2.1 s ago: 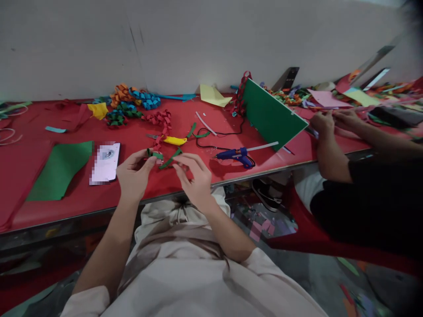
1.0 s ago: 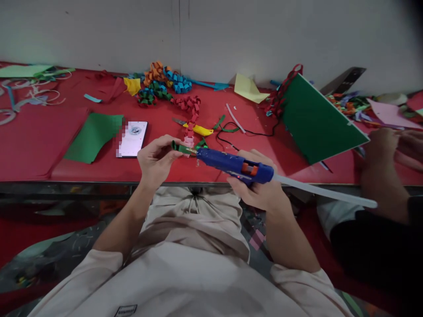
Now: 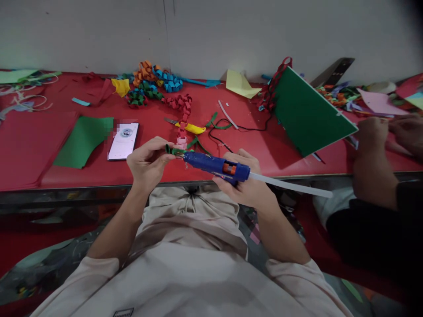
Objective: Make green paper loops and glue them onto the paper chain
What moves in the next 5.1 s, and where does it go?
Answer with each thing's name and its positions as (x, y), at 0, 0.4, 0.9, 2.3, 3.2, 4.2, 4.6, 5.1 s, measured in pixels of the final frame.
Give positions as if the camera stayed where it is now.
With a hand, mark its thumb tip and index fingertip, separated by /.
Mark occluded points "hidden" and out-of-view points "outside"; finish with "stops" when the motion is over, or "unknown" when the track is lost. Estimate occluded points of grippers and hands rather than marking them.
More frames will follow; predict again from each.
blue hot glue gun: (218, 166) (220, 164) (222, 167) (264, 149) stops
red and pink paper chain: (184, 123) (185, 120) (188, 121) (180, 124) (169, 124) (179, 128) (181, 127) (184, 126)
green paper strip for a loop: (174, 151) (175, 150) (177, 150) (159, 145) (166, 152) (175, 151) (179, 153) (182, 160)
left hand: (179, 157)/(173, 146) (179, 157)/(173, 146) (181, 156)/(173, 147) (161, 150)/(146, 144) (165, 160)/(159, 152) (176, 157)/(163, 157) (178, 160)/(170, 152) (183, 172)/(175, 155)
right hand: (211, 177)/(224, 177) (213, 176)/(225, 177) (214, 177)/(225, 177) (304, 172)/(296, 174) (167, 156)/(168, 152) (179, 158)/(180, 158) (182, 159)/(183, 160) (183, 165)/(187, 168)

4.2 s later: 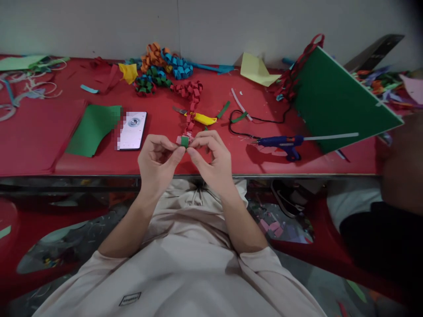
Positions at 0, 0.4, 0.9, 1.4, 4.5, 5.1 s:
red and pink paper chain: (191, 114) (196, 114) (201, 113) (200, 118) (217, 99) (217, 99)
green paper strip for a loop: (185, 141) (189, 143) (192, 152) (205, 161) (206, 124) (173, 122)
left hand: (186, 148)/(172, 148) (188, 151)/(180, 143) (193, 164)/(185, 145) (192, 162)/(189, 147) (203, 117)/(204, 113) (165, 116)/(169, 114)
right hand: (189, 149)/(190, 149) (193, 151)/(194, 152) (194, 157)/(197, 161) (199, 165)/(206, 170) (217, 134)/(213, 128) (210, 154)/(206, 150)

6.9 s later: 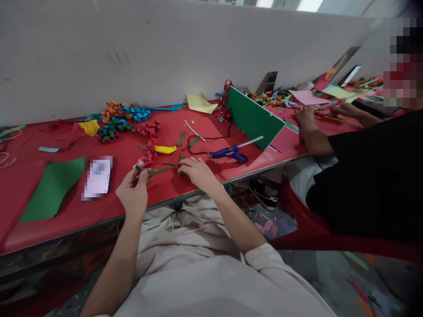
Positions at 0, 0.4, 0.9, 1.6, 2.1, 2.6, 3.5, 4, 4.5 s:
green paper strip for a loop: (156, 172) (155, 173) (155, 173) (162, 169) (166, 178) (154, 180) (158, 177) (154, 177) (152, 176)
straight green paper strip: (181, 164) (176, 158) (181, 157) (186, 155) stops
left hand: (147, 170)/(143, 164) (147, 172)/(144, 168) (147, 172)/(142, 167) (160, 174)/(157, 169) (166, 181)/(166, 181) (146, 187)/(142, 182) (147, 186)/(140, 179) (147, 183)/(140, 173) (144, 179)/(136, 167)
right hand: (185, 171)/(179, 173) (188, 168)/(180, 168) (191, 164)/(181, 159) (177, 170)/(173, 160) (171, 170)/(169, 160) (179, 172)/(180, 169) (161, 180)/(160, 176) (152, 180)/(153, 175) (158, 172)/(162, 162)

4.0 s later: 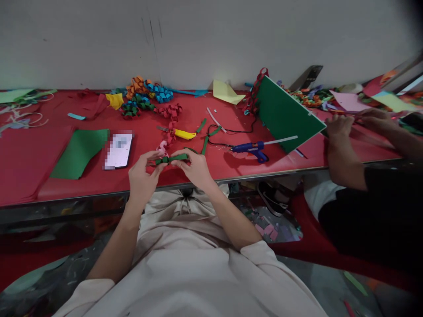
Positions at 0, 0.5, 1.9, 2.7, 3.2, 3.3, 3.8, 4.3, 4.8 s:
blue hot glue gun: (249, 148) (249, 148) (249, 148) (248, 148) (231, 161) (218, 164) (201, 165) (208, 158) (226, 154)
green paper strip for a loop: (173, 158) (172, 157) (171, 158) (165, 154) (167, 160) (168, 161) (170, 163) (167, 163) (168, 156)
left hand: (166, 163)/(160, 152) (165, 158)/(157, 145) (172, 160)/(166, 152) (165, 155)/(156, 148) (167, 164)/(157, 151) (168, 166)/(159, 152) (169, 169)/(162, 156) (165, 162)/(161, 158) (152, 154)/(156, 148)
right hand: (172, 161)/(172, 157) (180, 154)/(184, 145) (183, 162)/(174, 158) (248, 156)/(251, 150) (223, 168)/(227, 166) (210, 173)/(218, 172) (198, 175)/(208, 176) (204, 168)/(211, 173) (224, 160)/(227, 158)

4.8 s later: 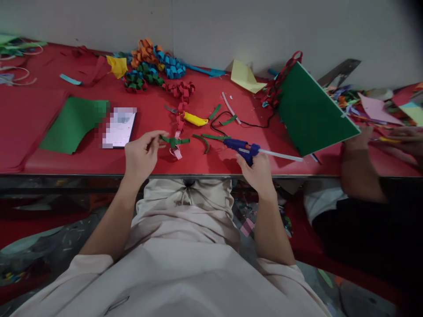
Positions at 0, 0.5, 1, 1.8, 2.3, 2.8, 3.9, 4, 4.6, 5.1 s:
blue hot glue gun: (242, 147) (241, 148) (241, 148) (241, 148) (241, 148) (241, 148) (239, 147) (238, 147) (222, 168) (221, 168)
green paper strip for a loop: (174, 141) (160, 151) (159, 152) (171, 143) (168, 144) (167, 146) (168, 146) (169, 145) (177, 150) (182, 151)
left hand: (157, 137)/(162, 129) (120, 135)/(126, 137) (131, 140)/(136, 142) (163, 146)/(163, 141) (165, 145)/(163, 138) (167, 150)/(166, 141) (167, 148)/(166, 143) (168, 147)/(168, 143) (178, 152)/(178, 146) (180, 154)/(181, 147)
right hand: (236, 154)/(238, 152) (276, 178)/(271, 168) (161, 153)/(158, 151) (187, 146)/(191, 135) (177, 145)/(178, 141) (176, 150)/(171, 147) (236, 154)/(240, 156) (234, 153)/(236, 156) (214, 177)/(224, 176) (214, 176)/(224, 178)

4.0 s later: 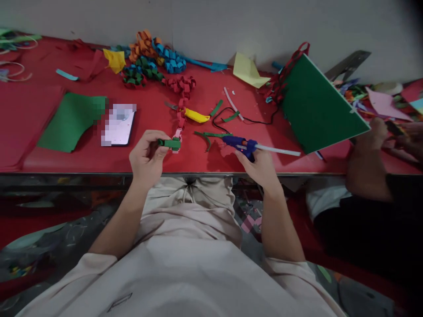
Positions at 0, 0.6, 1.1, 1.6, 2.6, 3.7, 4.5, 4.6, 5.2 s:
blue hot glue gun: (241, 144) (225, 167) (224, 168) (227, 167) (231, 166) (233, 167) (232, 168) (232, 168) (267, 140)
green paper strip for a loop: (170, 144) (178, 149) (183, 150) (186, 150) (189, 148) (190, 149) (190, 150) (188, 150) (183, 149)
left hand: (169, 146)/(168, 142) (179, 150)/(179, 144) (182, 153)/(182, 146) (186, 153)/(184, 146) (189, 152)/(190, 146) (190, 153)/(190, 146) (190, 154)/(190, 147) (190, 154)/(189, 147) (184, 152)/(182, 144)
right hand: (237, 151)/(238, 154) (217, 177)/(227, 176) (217, 176)/(226, 177) (218, 176)/(230, 181) (221, 176)/(234, 182) (222, 176)/(236, 184) (222, 177)/(233, 183) (222, 178)/(233, 184) (266, 148)/(265, 148)

